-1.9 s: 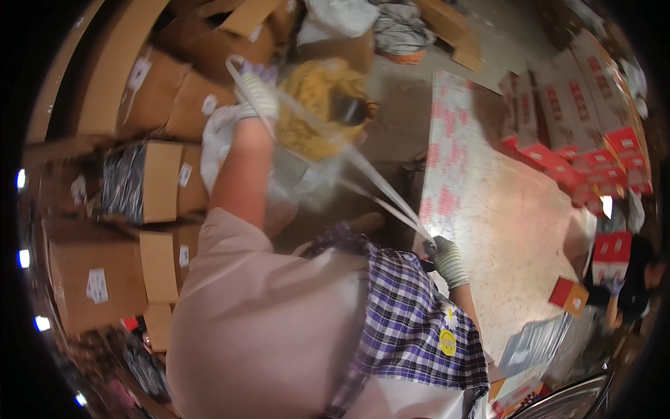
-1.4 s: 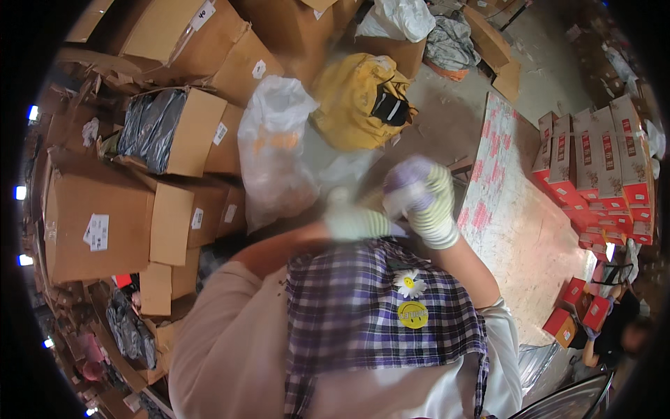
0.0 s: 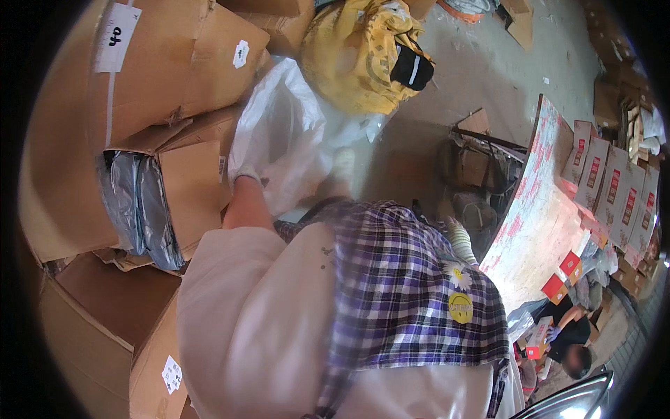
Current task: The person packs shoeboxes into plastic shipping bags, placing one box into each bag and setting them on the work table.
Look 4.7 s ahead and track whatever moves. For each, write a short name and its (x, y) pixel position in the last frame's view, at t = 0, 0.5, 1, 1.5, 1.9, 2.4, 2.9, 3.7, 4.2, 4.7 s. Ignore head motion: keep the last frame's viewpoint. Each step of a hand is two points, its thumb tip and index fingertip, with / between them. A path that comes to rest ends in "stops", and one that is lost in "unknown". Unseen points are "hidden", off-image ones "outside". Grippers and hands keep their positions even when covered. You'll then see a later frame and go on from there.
white plastic bag with orange print: (278, 136) (280, 137) (257, 148) (266, 153) (326, 146) hidden hidden hidden hidden (400, 191)
white plastic strap: hidden hidden hidden hidden hidden (658, 203) (637, 220) (603, 281) (567, 354) (571, 348)
orange and white shoebox: (644, 215) (644, 215) (644, 215) (644, 215) (644, 215) (644, 215) (649, 235) (629, 289) (582, 355) (592, 344)
orange and white shoebox: (628, 206) (628, 206) (628, 206) (628, 206) (628, 206) (628, 206) (627, 209) (608, 255) (583, 303) (582, 290)
orange and white shoebox: (611, 189) (611, 189) (611, 189) (611, 189) (611, 189) (611, 189) (617, 210) (593, 265) (569, 310) (570, 301)
orange and white shoebox: (593, 174) (593, 174) (593, 174) (593, 174) (593, 174) (593, 174) (600, 194) (576, 252) (556, 306) (557, 305)
orange and white shoebox: (577, 152) (577, 152) hidden hidden hidden hidden hidden (556, 217) (540, 269) (537, 269)
orange and white shoebox: hidden hidden hidden hidden hidden (491, 359) (491, 359) (491, 359) (488, 356) (466, 371)
orange and white shoebox: hidden hidden hidden hidden hidden (487, 337) (487, 337) (487, 337) (492, 326) (464, 348)
left hand: (262, 157)/(258, 164) (288, 157)/(269, 148) (208, 141)/(197, 143) (155, 181)/(146, 188) (338, 92)/(322, 60) (607, 172)/(620, 157) (586, 214)/(575, 211) (559, 270)/(548, 270) (520, 318)/(506, 313) (520, 311)/(504, 308)
right hand: (439, 231)/(439, 220) (448, 243)/(447, 232) (477, 263)/(477, 255) (484, 271)/(483, 266) (482, 278)/(480, 273) (494, 267)/(484, 268) (475, 287)/(466, 287) (471, 284)/(466, 280) (498, 314)/(499, 315) (472, 329)/(472, 330)

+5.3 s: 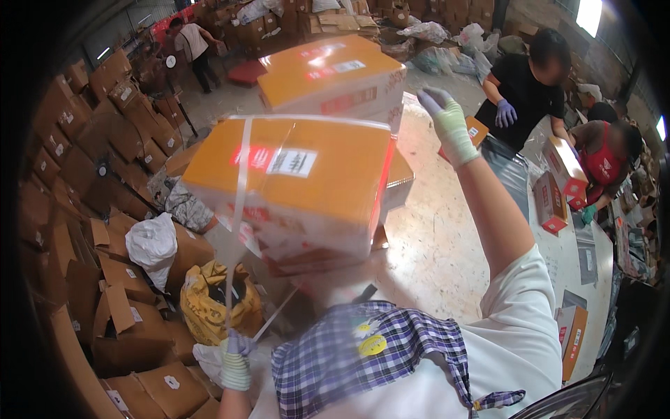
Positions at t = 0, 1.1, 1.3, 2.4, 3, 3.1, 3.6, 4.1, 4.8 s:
orange and white shoebox: (293, 176) (444, 273) (470, 297) (471, 277) (451, 284) (448, 283) (456, 284) (539, 314) (539, 314)
orange and white shoebox: (298, 230) (324, 198) (324, 198) (324, 198) (324, 198) (324, 198) (324, 198) (307, 193) (426, 248)
orange and white shoebox: (309, 255) hidden hidden (342, 242) stops
left hand: (231, 328)/(236, 352) (276, 209)/(297, 201) (421, 321)/(438, 241) (418, 280)/(414, 240) (422, 267)/(415, 252) (414, 251)/(407, 236) (426, 266)/(436, 251) (225, 173)/(222, 162) (425, 263)/(396, 219)
right hand: (419, 95)/(422, 91) (561, 278)/(547, 231) (579, 289)/(563, 233) (452, 283)/(478, 245) (425, 294)/(432, 270) (427, 296)/(432, 271) (415, 292)/(428, 271) (484, 277)/(496, 263) (438, 282)/(459, 240)

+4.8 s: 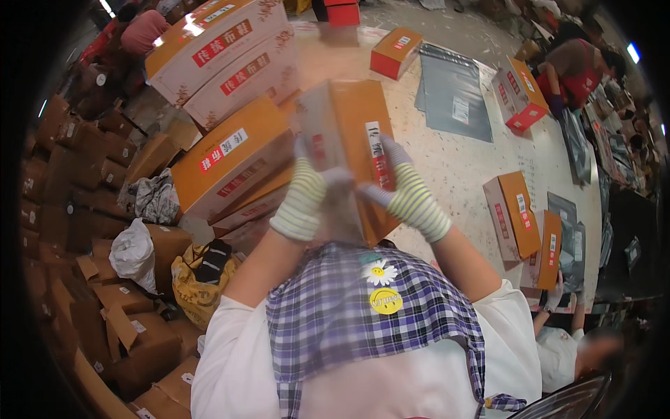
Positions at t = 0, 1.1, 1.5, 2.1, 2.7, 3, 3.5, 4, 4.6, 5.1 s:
orange and white shoebox: (351, 157) (383, 174) (413, 178) (478, 191) stops
orange and white shoebox: (232, 159) (232, 159) (232, 159) (262, 173) (360, 160) (382, 169) (408, 173) (445, 196) (401, 172) (401, 172)
orange and white shoebox: (251, 201) (251, 201) (251, 201) (251, 201) (251, 201) (251, 201) (251, 201) (253, 179) (309, 125) (365, 150)
left hand: (345, 171)/(309, 135) (385, 187)/(349, 149) (396, 192)/(389, 171) (204, 183)/(208, 188) (361, 177)/(321, 145) (373, 192)/(339, 148) (414, 196)/(390, 161) (219, 154)/(212, 148) (274, 156)/(285, 144) (349, 169)/(335, 133)
right hand: (365, 189)/(381, 136) (396, 194)/(409, 149) (393, 189)/(412, 149) (333, 194)/(340, 174) (362, 195)/(379, 139) (403, 201)/(416, 148) (424, 206)/(445, 154) (406, 196)/(418, 180) (387, 162)/(377, 150) (364, 183)/(397, 143)

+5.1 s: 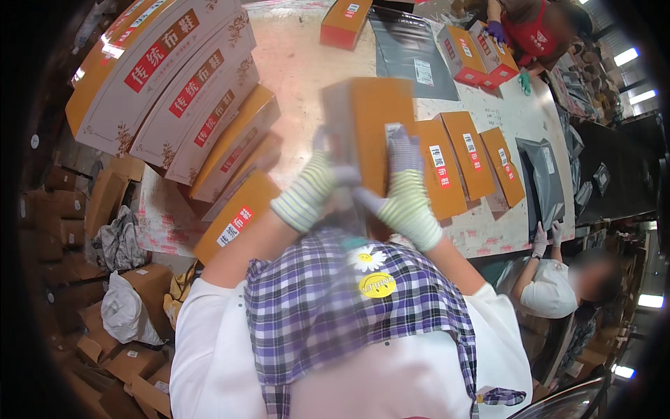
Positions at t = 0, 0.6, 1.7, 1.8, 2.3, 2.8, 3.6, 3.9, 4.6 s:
orange and white shoebox: (372, 147) (426, 138) (450, 150) stops
orange and white shoebox: (237, 220) (237, 220) (268, 245) (264, 246) (310, 185) (329, 143) (325, 152) (351, 142) (343, 85)
left hand: (352, 168)/(319, 127) (412, 166)/(378, 116) (261, 253)/(238, 232) (258, 254)/(243, 223) (318, 209)/(318, 150) (314, 124)/(309, 118) (320, 149)/(299, 132) (331, 152)/(324, 135) (66, 129)/(86, 107)
right hand: (372, 180)/(402, 132) (421, 159)/(446, 101) (293, 235)/(272, 208) (297, 235)/(278, 206) (335, 205)/(334, 152) (350, 160)/(374, 123) (337, 171)/(345, 128) (335, 164)/(346, 129) (267, 75)/(265, 69)

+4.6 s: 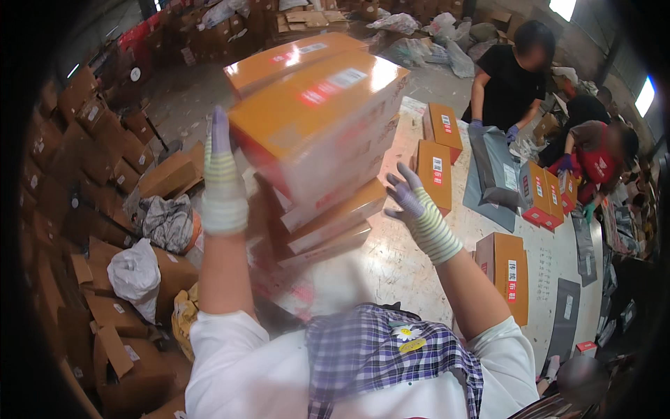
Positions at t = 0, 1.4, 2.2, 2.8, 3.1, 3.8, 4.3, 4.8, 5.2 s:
orange and white shoebox: (319, 120) (408, 256) (434, 157) stops
orange and white shoebox: (335, 173) (335, 173) (335, 173) (359, 146) (395, 224) (422, 264) (443, 259) (455, 272) (465, 265)
orange and white shoebox: (335, 197) (335, 197) (335, 197) (335, 197) (335, 197) (335, 197) (335, 197) (316, 176) (351, 198)
left hand: (213, 119)/(236, 114) (411, 271)/(395, 243) (231, 156)/(227, 145) (296, 165)/(292, 154) (363, 220)/(362, 195) (409, 280)/(384, 223) (440, 268)/(424, 239) (246, 174)/(242, 169) (320, 212)/(320, 207)
right hand: (399, 185)/(391, 174) (422, 286)/(441, 241) (416, 206)/(411, 200) (362, 169)/(369, 169) (415, 283)/(419, 230) (429, 294)/(456, 243) (435, 277)/(466, 242) (444, 292)/(464, 275) (383, 225)/(373, 218)

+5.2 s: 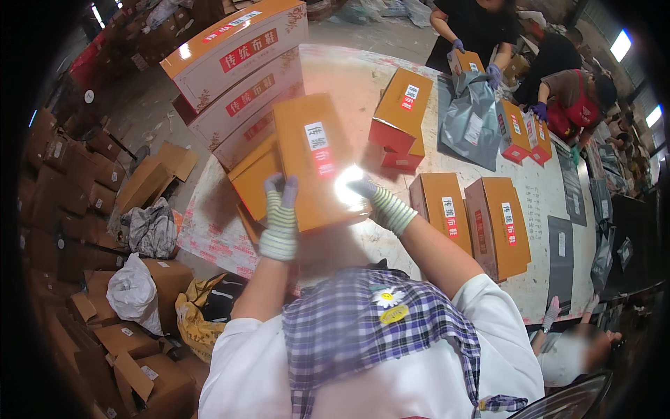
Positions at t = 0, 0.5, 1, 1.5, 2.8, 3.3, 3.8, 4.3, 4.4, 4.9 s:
orange and white shoebox: (317, 159) (378, 190) (419, 208) (471, 216) (528, 247) stops
orange and white shoebox: (260, 183) (260, 183) (260, 183) (305, 171) (361, 203) (392, 200) (408, 197) (411, 209) (418, 211) (475, 244)
orange and white shoebox: (302, 220) (302, 220) (302, 220) (302, 220) (302, 220) (302, 220) (302, 220) (302, 220) (302, 220) (290, 202)
left hand: (288, 179)/(288, 175) (368, 218)/(330, 180) (414, 232)/(398, 177) (306, 169)/(296, 153) (381, 197)/(372, 157) (388, 201)/(379, 158) (385, 212)/(373, 185) (402, 228)/(376, 180) (416, 231)/(388, 182) (305, 183)/(289, 170)
right hand: (354, 182)/(344, 177) (373, 227)/(402, 172) (427, 234)/(453, 187) (409, 226)/(415, 205) (401, 252)/(405, 238) (389, 217)/(392, 197) (386, 225)/(418, 192) (423, 233)/(443, 193) (429, 235)/(452, 193) (465, 247)/(486, 233)

